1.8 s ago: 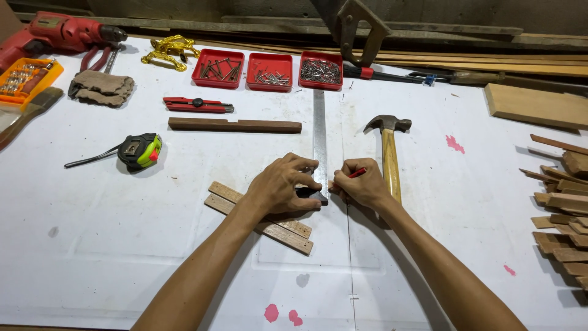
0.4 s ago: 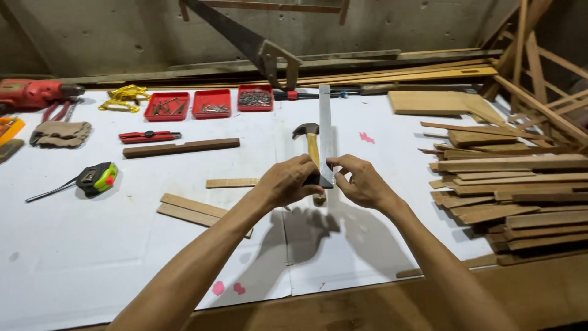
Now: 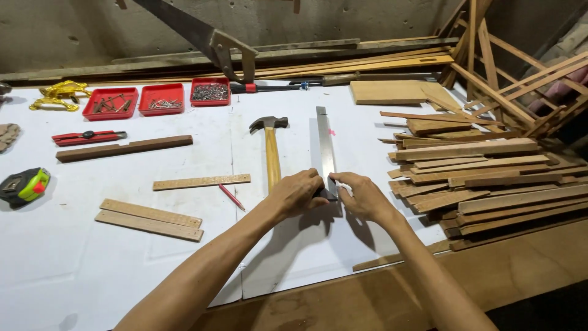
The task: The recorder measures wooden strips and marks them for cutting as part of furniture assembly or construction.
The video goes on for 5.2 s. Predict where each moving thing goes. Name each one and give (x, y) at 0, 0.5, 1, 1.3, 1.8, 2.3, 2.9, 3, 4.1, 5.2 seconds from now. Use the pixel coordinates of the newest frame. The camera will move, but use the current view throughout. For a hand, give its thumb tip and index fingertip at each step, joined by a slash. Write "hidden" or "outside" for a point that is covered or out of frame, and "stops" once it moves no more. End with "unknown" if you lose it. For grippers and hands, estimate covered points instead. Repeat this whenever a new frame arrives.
light wooden strip: (202, 182) (202, 182) (202, 182) (202, 182) (217, 179) (213, 184) (120, 173) (116, 170) (98, 173) (98, 173)
light wooden strip: (152, 213) (152, 213) (152, 213) (152, 213) (152, 213) (152, 213) (152, 213) (152, 213) (156, 220) (183, 178)
left hand: (327, 203)/(315, 190) (335, 205)/(322, 193) (290, 203)/(288, 187) (226, 199)/(227, 191) (204, 197)/(204, 185) (187, 186)/(192, 185) (91, 178)/(94, 179) (88, 177)/(91, 177) (150, 211)/(153, 193) (174, 183)/(173, 175)
right hand: (341, 190)/(332, 177) (348, 199)/(337, 181) (320, 194)/(313, 182) (254, 196)/(249, 185) (245, 187)/(242, 178) (239, 182)/(241, 177) (163, 168)/(165, 165) (159, 167)/(163, 164) (192, 210)/(198, 206) (233, 177)/(235, 169)

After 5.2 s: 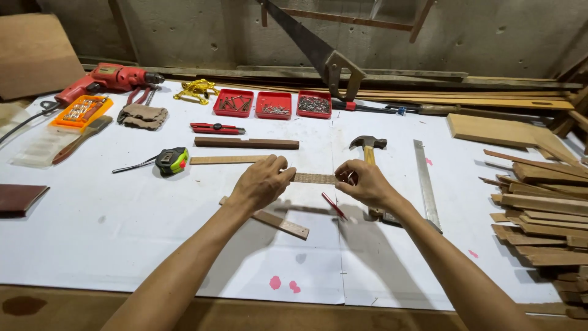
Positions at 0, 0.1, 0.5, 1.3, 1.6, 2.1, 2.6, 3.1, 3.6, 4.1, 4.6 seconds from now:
steel try square with black handle: (425, 187) (425, 187) (425, 187) (425, 187) (425, 187) (425, 187) (428, 193) (425, 171) (343, 149) (320, 160) (314, 156)
red pencil: (334, 206) (334, 206) (334, 206) (334, 206) (334, 206) (334, 206) (334, 206) (334, 206) (334, 206) (329, 195) (358, 174)
left hand: (287, 180)/(288, 173) (291, 180)/(292, 171) (298, 178)/(295, 178) (298, 182)/(298, 180) (310, 187)/(314, 159) (388, 215)/(390, 194) (392, 223)/(387, 210) (386, 212)/(382, 196) (324, 189)/(315, 187) (299, 210)/(297, 197) (297, 204)/(293, 194)
right hand: (339, 186)/(340, 179) (342, 183)/(343, 177) (345, 185)/(347, 179) (345, 186)/(347, 182) (369, 198)/(365, 182) (421, 233)/(418, 214) (416, 238)/(417, 224) (411, 224)/(413, 208) (334, 201)/(338, 189) (329, 206)/(339, 198) (351, 175)/(351, 175)

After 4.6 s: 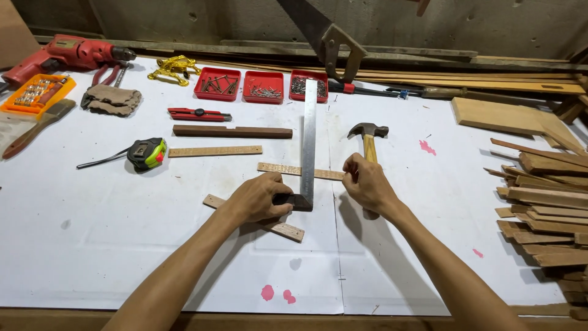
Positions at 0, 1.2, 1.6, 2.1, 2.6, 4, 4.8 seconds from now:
red pencil: (356, 176) (338, 188) (339, 188) (340, 188) (340, 188) (334, 170) (333, 172)
light wooden strip: (300, 171) (295, 184) (295, 185) (295, 185) (294, 186) hidden hidden
left hand: (289, 207)/(286, 195) (305, 203)/(307, 189) stops
right hand: (348, 175)/(348, 174) (323, 189)/(323, 183) (324, 189)/(325, 184) (323, 189)/(324, 184) (323, 189)/(324, 184) (321, 173)/(325, 176) (320, 175)/(322, 180)

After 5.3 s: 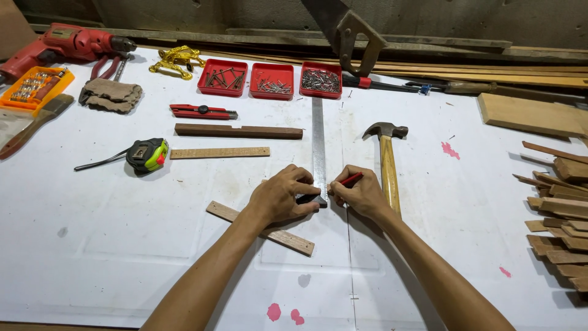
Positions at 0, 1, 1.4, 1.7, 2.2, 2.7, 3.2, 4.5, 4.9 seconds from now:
steel try square with black handle: (319, 156) (317, 161) (307, 153) (361, 153) (459, 202) (456, 211) (451, 215) (462, 204) (462, 204)
red pencil: (348, 180) (336, 217) (347, 236) stops
light wooden strip: hidden (266, 176) (266, 176) (266, 176) (266, 176) (266, 176) (266, 176) (308, 183) (277, 181)
left hand: (317, 209)/(318, 195) (312, 212)/(305, 195) (300, 205)/(289, 189) (343, 215)/(336, 193) (438, 256)/(425, 229) (442, 261)/(429, 237) (422, 263)/(419, 246) (298, 201)/(295, 190) (261, 202)/(258, 194)
right hand: (331, 184)/(336, 188) (336, 226)/(343, 207) (336, 215)/(341, 190) (372, 227)/(374, 176) (457, 265)/(453, 237) (460, 271)/(456, 251) (455, 265)/(449, 245) (339, 194)/(341, 192) (298, 196)/(298, 190)

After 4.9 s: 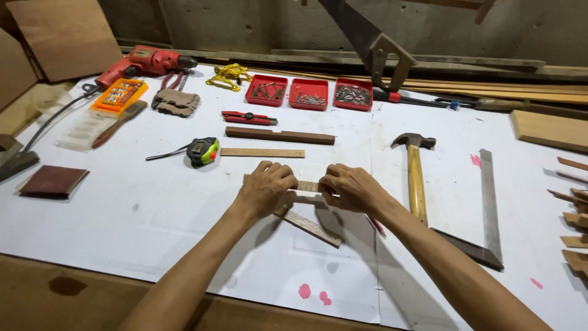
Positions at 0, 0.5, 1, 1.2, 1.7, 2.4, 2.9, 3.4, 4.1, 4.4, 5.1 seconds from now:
light wooden strip: (305, 186) (278, 177) (280, 176) (280, 175) (279, 172) (279, 175) (275, 160) (275, 158) (261, 159) stops
light wooden strip: (299, 222) (299, 222) (299, 222) (299, 222) (299, 222) (299, 222) (299, 222) (299, 222) (299, 222) (294, 225) (332, 191)
left hand: (294, 195)/(291, 187) (260, 175)/(258, 176) (262, 174)/(259, 170) (262, 173)/(260, 170) (263, 172)/(260, 167) (264, 176)/(263, 167) (264, 161)/(264, 153) (266, 161)/(263, 156) (266, 186)/(264, 177) (281, 223)/(282, 210) (305, 185)/(305, 181)
right hand: (326, 191)/(326, 186) (290, 179)/(296, 175) (296, 173)/(305, 164) (296, 174)/(306, 165) (296, 172)/(306, 165) (299, 176)/(301, 169) (297, 162)/(301, 156) (297, 161)/(302, 155) (307, 182)/(307, 171) (313, 235)/(318, 223) (353, 199)/(354, 191)

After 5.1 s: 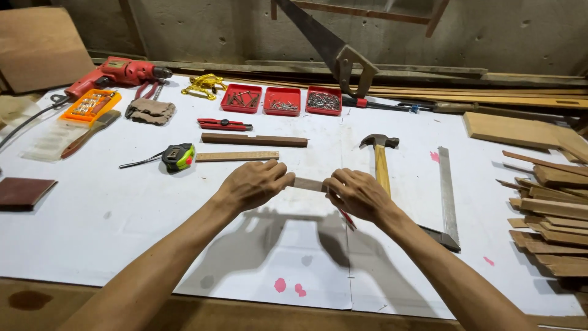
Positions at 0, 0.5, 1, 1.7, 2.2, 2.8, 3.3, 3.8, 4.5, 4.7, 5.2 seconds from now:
steel try square with black handle: (448, 200) (448, 200) (448, 200) (448, 200) (448, 200) (455, 201) (387, 177) (335, 157) (327, 152) stops
red pencil: (348, 220) (348, 220) (348, 220) (348, 220) (348, 220) (348, 220) (348, 220) (348, 220) (347, 207) (343, 191) (350, 182)
light wooden strip: (308, 184) (314, 170) (323, 172) (316, 177) stops
left hand: (283, 181)/(283, 177) (293, 173)/(294, 174) (303, 192)/(303, 174) (384, 208)/(395, 179) (422, 254)/(426, 216) (424, 246)/(418, 231) (359, 227)/(353, 213) (317, 206)/(320, 189) (311, 197)/(308, 183) stops
right hand: (329, 193)/(329, 185) (335, 178)/(335, 176) (340, 186)/(342, 181) (449, 227)/(452, 208) (440, 258)/(434, 215) (438, 253)/(439, 235) (372, 231)/(373, 211) (328, 207)/(325, 188) (343, 221)/(358, 220) (347, 205)/(358, 210) (336, 186)/(343, 182)

